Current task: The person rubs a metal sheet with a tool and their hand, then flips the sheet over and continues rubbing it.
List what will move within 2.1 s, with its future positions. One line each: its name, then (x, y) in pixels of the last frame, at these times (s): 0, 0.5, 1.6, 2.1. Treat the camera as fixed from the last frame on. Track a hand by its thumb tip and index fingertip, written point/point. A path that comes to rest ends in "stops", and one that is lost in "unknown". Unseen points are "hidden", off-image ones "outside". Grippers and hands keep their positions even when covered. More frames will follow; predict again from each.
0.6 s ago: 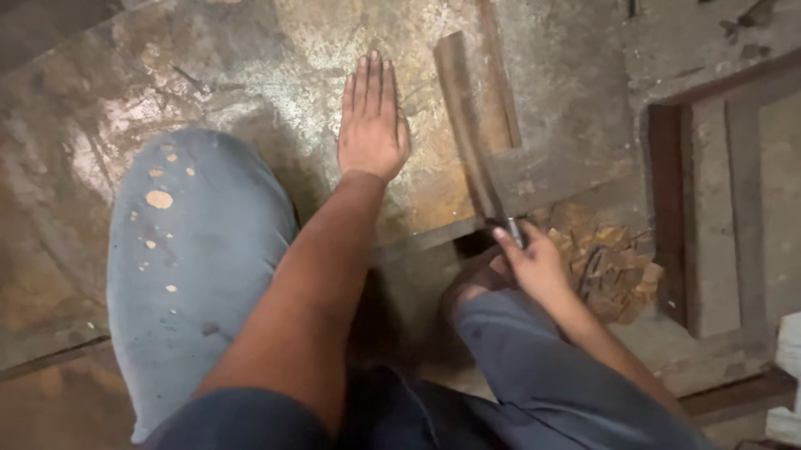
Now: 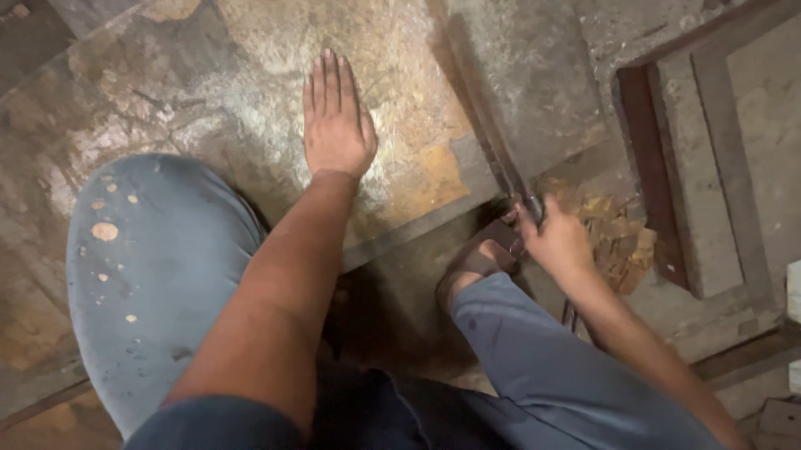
long flat metal bar tool: (487, 127) (675, 234) (475, 90) (640, 41)
right hand: (518, 212)/(541, 214) (634, 235)/(646, 230) (517, 159)/(548, 149) (588, 96)/(608, 78)

